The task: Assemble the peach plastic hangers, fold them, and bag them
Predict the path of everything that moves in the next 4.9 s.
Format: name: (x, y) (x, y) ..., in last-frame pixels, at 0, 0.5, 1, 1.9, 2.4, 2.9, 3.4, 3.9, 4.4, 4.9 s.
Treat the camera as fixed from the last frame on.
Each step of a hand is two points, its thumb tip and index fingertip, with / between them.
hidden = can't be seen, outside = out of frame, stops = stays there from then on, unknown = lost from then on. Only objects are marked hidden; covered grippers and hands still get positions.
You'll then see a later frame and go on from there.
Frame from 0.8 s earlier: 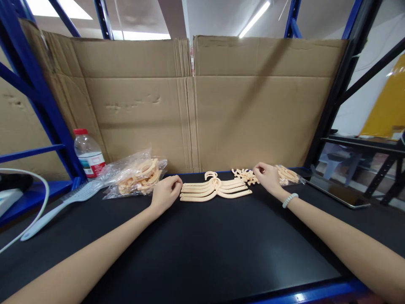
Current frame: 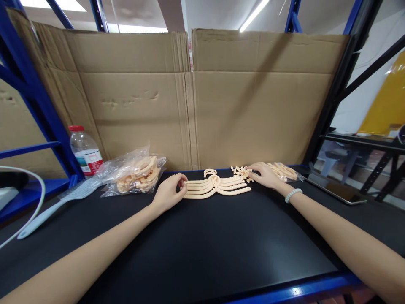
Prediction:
peach plastic hanger: (216, 189) (216, 190) (214, 182) (208, 180) (210, 181) (211, 183) (208, 178) (201, 174) (210, 188) (211, 211)
peach hooked hanger end piece: hidden hidden (250, 154) (253, 165) (247, 170) (247, 172) (250, 172) (253, 170) (257, 184) (265, 203)
left hand: (185, 186)/(187, 183) (201, 198)/(200, 199) (199, 192)/(197, 194) (195, 191)/(197, 192) (195, 193)/(197, 193) (195, 194)/(198, 193) (195, 193)/(198, 192) (194, 188)/(196, 186) (190, 194)/(191, 198) (191, 215)/(188, 221)
right hand: (249, 173)/(245, 170) (247, 173)/(243, 173) (254, 154)/(250, 152) (244, 180)/(246, 179) (242, 183)/(242, 184) (242, 184)/(242, 185) (241, 182)/(246, 184) (248, 173)/(246, 173) (260, 185)/(259, 185) (266, 204)/(266, 205)

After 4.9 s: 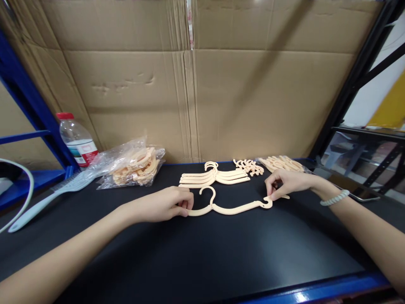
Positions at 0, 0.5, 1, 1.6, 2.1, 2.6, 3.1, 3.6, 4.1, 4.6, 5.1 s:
peach plastic hanger: (215, 179) (216, 179) (212, 176) (213, 176) (213, 176) (213, 176) (213, 176) (213, 176) (211, 176) (212, 169) (213, 173)
peach hooked hanger end piece: hidden hidden hidden hidden hidden hidden hidden hidden (264, 163) (264, 158) (253, 154)
left hand: (190, 211)/(187, 217) (196, 201)/(204, 187) (195, 196)/(199, 181) (182, 179)/(184, 177) (184, 183)/(187, 180) (184, 184)/(187, 182) (185, 185)/(188, 182) (188, 183)/(190, 182) (186, 180)/(186, 182) (182, 177)/(181, 178) (186, 180)/(190, 180)
right hand: (271, 200)/(270, 200) (252, 189)/(242, 180) (242, 194)/(231, 179) (256, 171)/(254, 174) (259, 172)/(257, 174) (257, 174)/(254, 175) (257, 170)/(256, 171) (257, 175)/(254, 173) (260, 162)/(257, 165) (272, 150)/(268, 152) (253, 169)/(252, 165)

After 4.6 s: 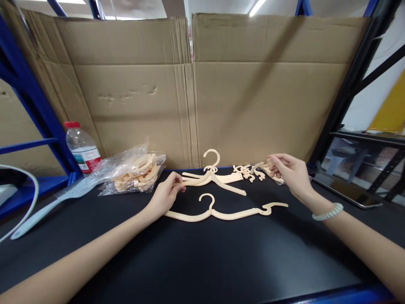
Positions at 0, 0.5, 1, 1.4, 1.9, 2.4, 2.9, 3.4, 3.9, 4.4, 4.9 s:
peach plastic hanger: (212, 176) (213, 179) (212, 178) (212, 177) (214, 178) (214, 177) (214, 175) (215, 171) (211, 186) (210, 205) (211, 210)
peach hooked hanger end piece: (263, 165) (252, 161) (256, 168) (253, 170) (255, 172) (260, 169) (263, 166) (267, 165) (264, 165) (274, 189) (270, 211)
left hand: (183, 183)/(182, 184) (186, 187)/(190, 186) (185, 186)/(188, 184) (185, 186)/(188, 184) (185, 187)/(189, 184) (185, 188)/(190, 185) (187, 189)/(192, 188) (187, 191)/(193, 193) (183, 192)/(184, 196) (174, 215)/(173, 221) (173, 221)/(183, 223)
right hand: (270, 157)/(267, 159) (252, 175)/(252, 171) (251, 180)/(252, 181) (247, 182)/(250, 185) (247, 184)/(254, 186) (249, 181)/(257, 184) (251, 179)/(257, 181) (253, 177)/(257, 178) (254, 173)/(255, 171) (274, 192)/(270, 191) (273, 216)/(272, 211)

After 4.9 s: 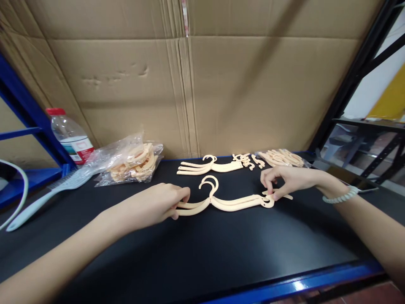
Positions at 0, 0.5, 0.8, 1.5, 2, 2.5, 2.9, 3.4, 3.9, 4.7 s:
peach plastic hanger: (211, 202) (213, 194) (215, 194) (216, 191) (215, 189) stops
peach plastic hanger: (211, 198) (215, 185) (216, 186) (216, 186) (215, 185) stops
peach hooked hanger end piece: (271, 202) (269, 194) (268, 190) (279, 182) (276, 181) (262, 186) stops
peach hooked hanger end piece: (271, 197) (268, 190) (268, 186) (278, 179) (276, 176) (265, 180) stops
left hand: (173, 210)/(182, 211) (182, 200)/(182, 204) (186, 201)/(189, 192) (195, 198)/(200, 197) (194, 198)/(199, 189) (177, 173)/(181, 170) (177, 175)/(181, 170) (178, 175)/(183, 169) (184, 173)/(187, 170) (183, 175)/(185, 174)
right hand: (273, 201)/(272, 197) (268, 194)/(270, 190) (268, 187)/(265, 187) (239, 196)/(238, 193) (238, 194)/(236, 188) (235, 193)/(232, 191) (250, 172)/(248, 177) (263, 160)/(260, 164) (265, 165)/(257, 163) (262, 164)/(257, 166)

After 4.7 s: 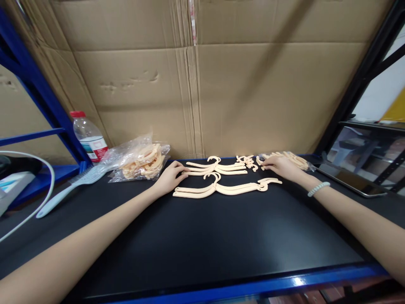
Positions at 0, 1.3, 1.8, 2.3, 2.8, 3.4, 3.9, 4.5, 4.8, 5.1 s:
peach plastic hanger: (215, 171) (216, 163) (215, 164) (217, 166) (220, 163) (212, 160) (215, 183) stops
peach hooked hanger end piece: (266, 160) (267, 151) (264, 160) (262, 162) (266, 162) (266, 158) (268, 178) (267, 181) stops
left hand: (189, 173)/(190, 173) (188, 176)/(187, 178) (187, 176)/(187, 179) (187, 177)/(187, 179) (189, 178)/(188, 180) (182, 175)/(183, 178) (174, 193)/(176, 197) (180, 195)/(180, 200) (179, 197)/(179, 198) (180, 186)/(175, 193)
right hand: (265, 166)/(261, 168) (256, 167)/(259, 164) (256, 168)/(261, 171) (254, 175)/(258, 172) (255, 176)/(259, 172) (262, 157)/(259, 157) (270, 177)/(269, 178) (272, 187)/(272, 185) (270, 184)/(269, 184) (266, 168)/(265, 171)

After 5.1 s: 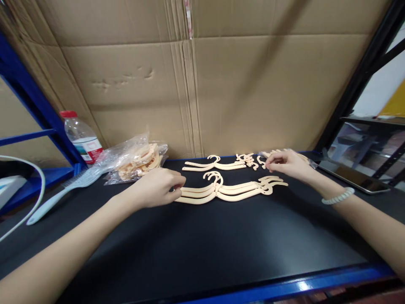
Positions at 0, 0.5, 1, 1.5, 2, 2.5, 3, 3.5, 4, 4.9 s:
left hand: (178, 188)/(174, 195) (173, 185)/(172, 191) (173, 182)/(170, 190) (173, 183)/(168, 190) (178, 180)/(185, 178) (182, 174)/(187, 168) (182, 175)/(186, 173) (176, 176)/(181, 181) (184, 173)/(188, 165) (189, 174)/(191, 171)
right hand: (268, 166)/(266, 169) (268, 163)/(265, 167) (265, 163)/(262, 163) (264, 163)/(263, 165) (268, 162)/(268, 167) (267, 160)/(263, 162) (264, 157)/(263, 164) (266, 156)/(263, 163) (264, 154)/(261, 160) (263, 160)/(257, 161)

